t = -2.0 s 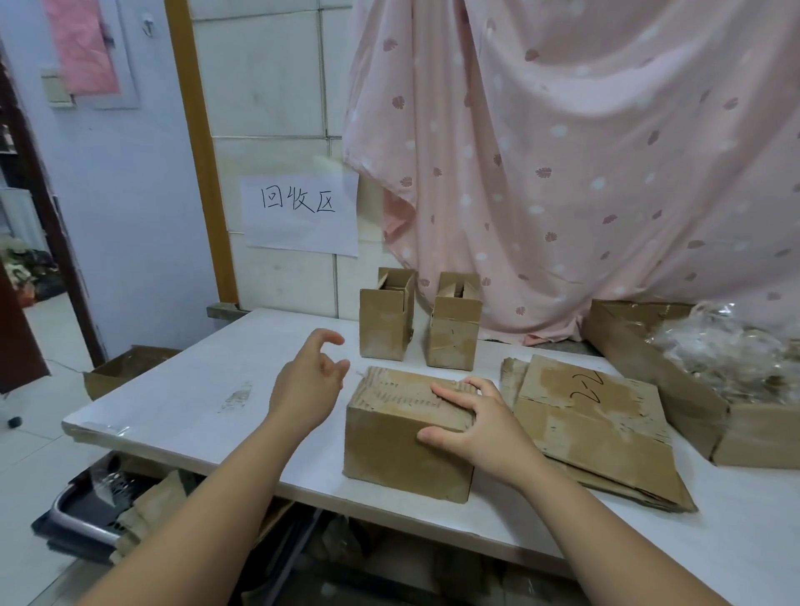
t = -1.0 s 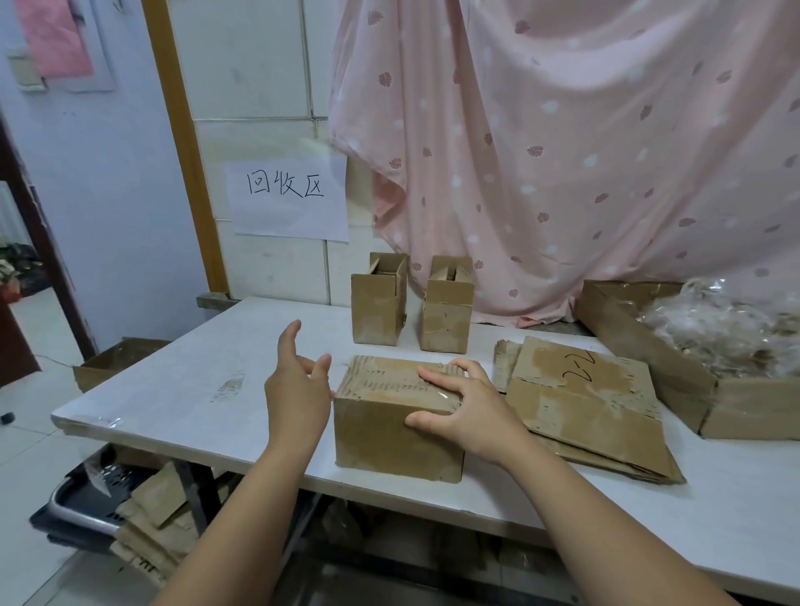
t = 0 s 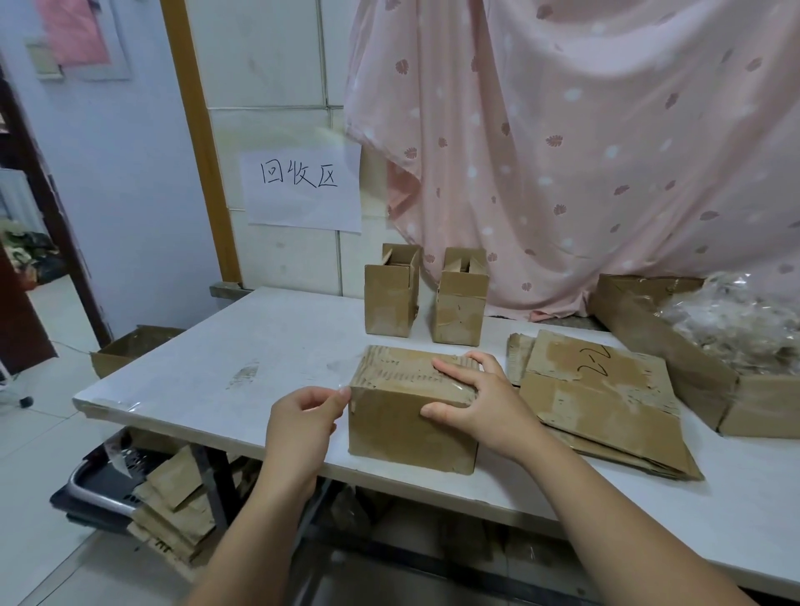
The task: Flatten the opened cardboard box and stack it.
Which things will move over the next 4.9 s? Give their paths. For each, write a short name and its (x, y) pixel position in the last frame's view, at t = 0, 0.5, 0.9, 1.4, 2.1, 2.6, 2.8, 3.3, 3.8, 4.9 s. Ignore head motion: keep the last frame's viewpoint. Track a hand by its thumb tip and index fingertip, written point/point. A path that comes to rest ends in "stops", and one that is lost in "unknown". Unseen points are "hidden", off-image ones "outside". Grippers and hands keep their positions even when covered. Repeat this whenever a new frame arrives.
small brown cardboard box: (411, 410) (409, 412) (411, 410) (406, 399) (407, 405) (385, 406) (382, 411) (381, 415) (382, 415) (390, 423)
strip of clear tape: (348, 391) (364, 356) (380, 325) (362, 350) (370, 335) (334, 329) (328, 336) (345, 344) (348, 343) (297, 312)
left hand: (347, 382)/(350, 400) (352, 324)/(358, 339) (381, 343)/(376, 310) (366, 350)/(365, 360) (360, 343)/(369, 353) (350, 323)/(363, 303) (333, 314)/(350, 315) (367, 351)/(339, 345) (336, 342)/(334, 353) (317, 304)/(330, 309)
right hand: (418, 406)/(430, 354) (418, 412)/(427, 357) (420, 409)/(427, 354) (448, 380)/(443, 338) (409, 412)/(390, 392) (391, 409)/(413, 395) (396, 410)/(383, 365) (385, 415)/(379, 380) (387, 416)/(380, 381) (401, 423)/(385, 388)

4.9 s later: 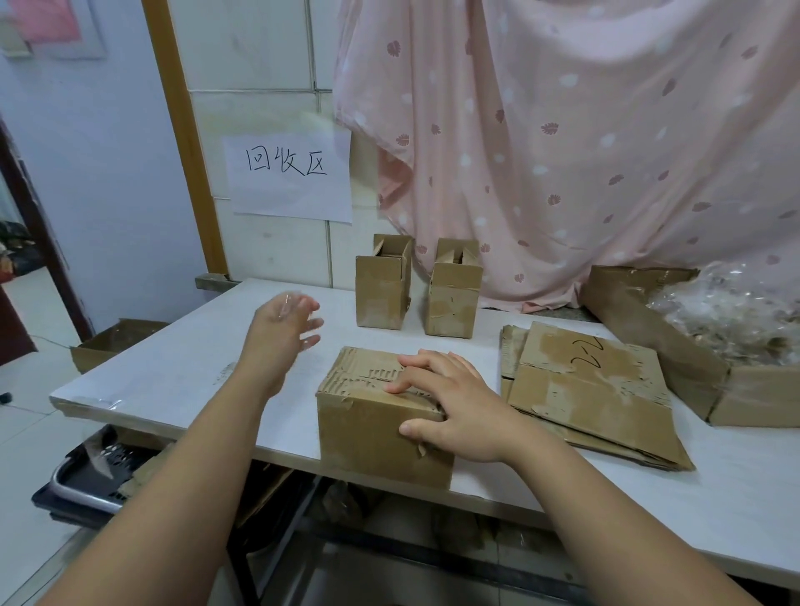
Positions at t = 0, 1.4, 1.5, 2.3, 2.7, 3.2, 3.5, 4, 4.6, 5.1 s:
small brown cardboard box: (384, 419) (391, 405) (393, 403) (396, 395) (410, 400) (411, 399) (408, 397) (408, 379) (405, 361) (414, 341)
strip of clear tape: (286, 305) (610, 301) (669, 299) hidden hidden hidden hidden hidden hidden hidden
left hand: (307, 296)/(321, 301) (469, 348)/(450, 353) (467, 345)/(448, 354) (471, 340)/(446, 343) (442, 321)/(435, 310) (432, 373)/(405, 359) (418, 387)/(402, 346) (395, 377)/(400, 365) (370, 376)/(354, 369) (318, 368)/(357, 375)
right hand: (395, 419)/(378, 383) (611, 320)/(615, 289) (635, 325)/(649, 293) (693, 363)/(688, 338) (426, 406)/(434, 340) (420, 419)/(462, 366) (420, 429)/(430, 348) (459, 409)/(423, 359) (465, 391)/(450, 379) (507, 354)/(488, 340)

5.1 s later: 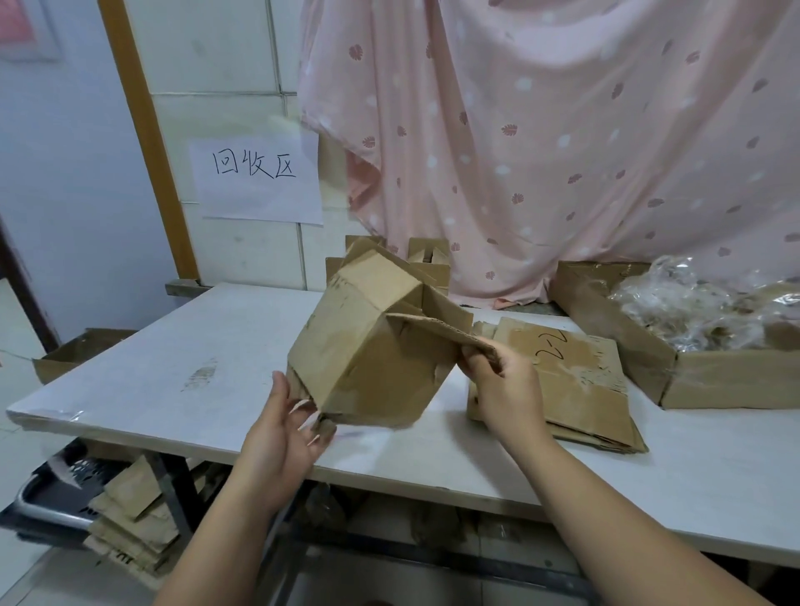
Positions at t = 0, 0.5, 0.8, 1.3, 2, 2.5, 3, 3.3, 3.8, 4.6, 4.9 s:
small brown cardboard box: (378, 340) (386, 356) (404, 343) (427, 335) (431, 353) (421, 354) (416, 369) (467, 337) (538, 343) (564, 362) (557, 357)
left hand: (282, 369)/(324, 376) (322, 362)/(346, 364) (389, 405)/(394, 355) (402, 364)/(406, 392) (321, 337)/(373, 321) (353, 335)/(373, 327) (361, 328)/(323, 315) (408, 358)/(416, 356) (488, 359)/(471, 331) (387, 363)/(395, 360) (373, 366)/(384, 360)
right hand: (468, 349)/(449, 337) (469, 361)/(461, 372) (477, 357)/(463, 358) (495, 352)/(483, 351) (520, 333)/(492, 337) (543, 299)/(517, 303) (466, 325)/(463, 316) (521, 306)/(539, 312) (586, 357)/(585, 330) (482, 338)/(471, 328) (445, 303)/(428, 264)

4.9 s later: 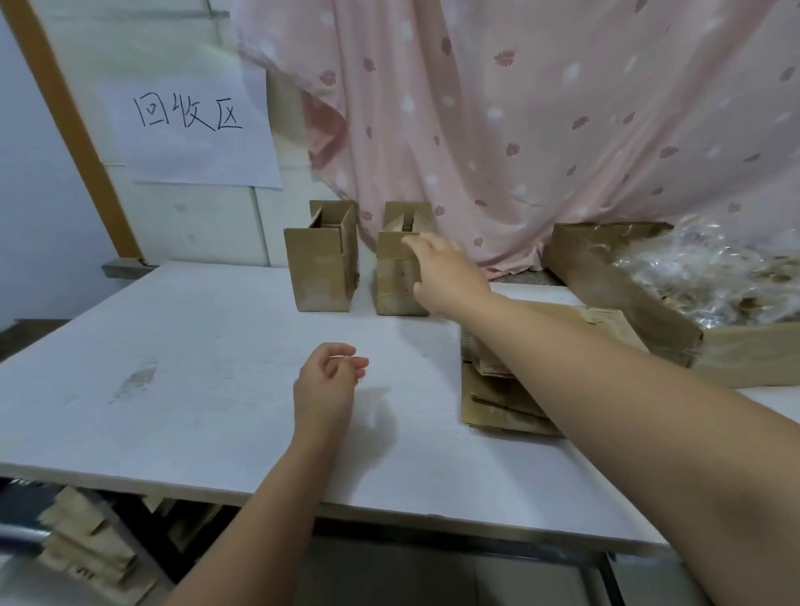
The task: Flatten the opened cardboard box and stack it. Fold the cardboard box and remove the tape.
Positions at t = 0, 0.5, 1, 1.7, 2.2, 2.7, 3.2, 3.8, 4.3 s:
small brown cardboard box: (401, 260) (404, 267) (384, 298) (311, 434) (313, 448) (335, 428) (342, 432) (347, 405) (334, 407)
left hand: (345, 362)/(359, 354) (346, 363)/(357, 353) (277, 331)/(301, 326) (259, 363)/(249, 328) (296, 446)/(296, 353) (278, 391)/(274, 352) (246, 361)/(305, 383) (275, 426)/(265, 443) (267, 344)/(277, 353)
right hand: (429, 280)/(408, 233) (437, 259)/(426, 249) (456, 244)/(453, 236) (379, 342)/(341, 317) (341, 354)/(353, 362) (370, 389)/(380, 347) (383, 363)/(370, 333) (375, 375)/(375, 387) (376, 358)/(381, 343)

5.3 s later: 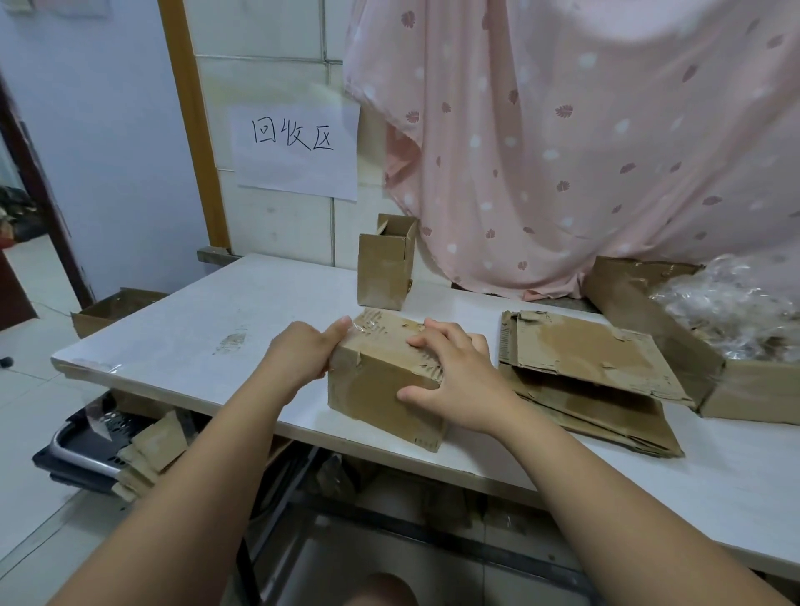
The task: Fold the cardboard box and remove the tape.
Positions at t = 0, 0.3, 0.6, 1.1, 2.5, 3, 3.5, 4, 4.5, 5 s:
left hand: (346, 315)/(332, 362) (348, 316)/(320, 346) (348, 315)/(332, 356) (327, 322)/(336, 339) (340, 354)/(350, 346) (325, 342)/(339, 349) (330, 338)/(342, 333) (352, 327)/(348, 354) (331, 296)/(353, 323) (336, 316)/(331, 328)
right hand: (395, 386)/(404, 332) (395, 383)/(406, 332) (395, 386)/(406, 333) (399, 387)/(408, 333) (422, 402)/(413, 348) (424, 403)/(412, 347) (422, 400)/(413, 344) (417, 399)/(410, 344) (420, 400)/(416, 343) (411, 401)/(406, 344)

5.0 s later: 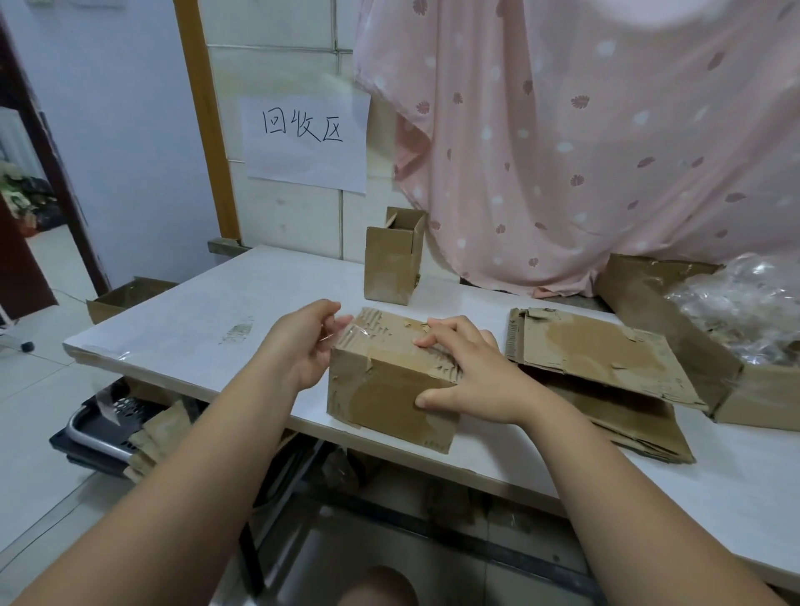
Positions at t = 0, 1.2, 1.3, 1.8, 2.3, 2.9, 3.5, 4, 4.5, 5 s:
left hand: (339, 308)/(333, 321) (350, 327)/(358, 330) (349, 320)/(357, 329) (327, 322)/(325, 324) (340, 320)/(354, 320) (339, 341)/(359, 334) (354, 316)/(356, 332) (356, 296)/(366, 287) (339, 283)/(355, 264) (355, 338)/(345, 302)

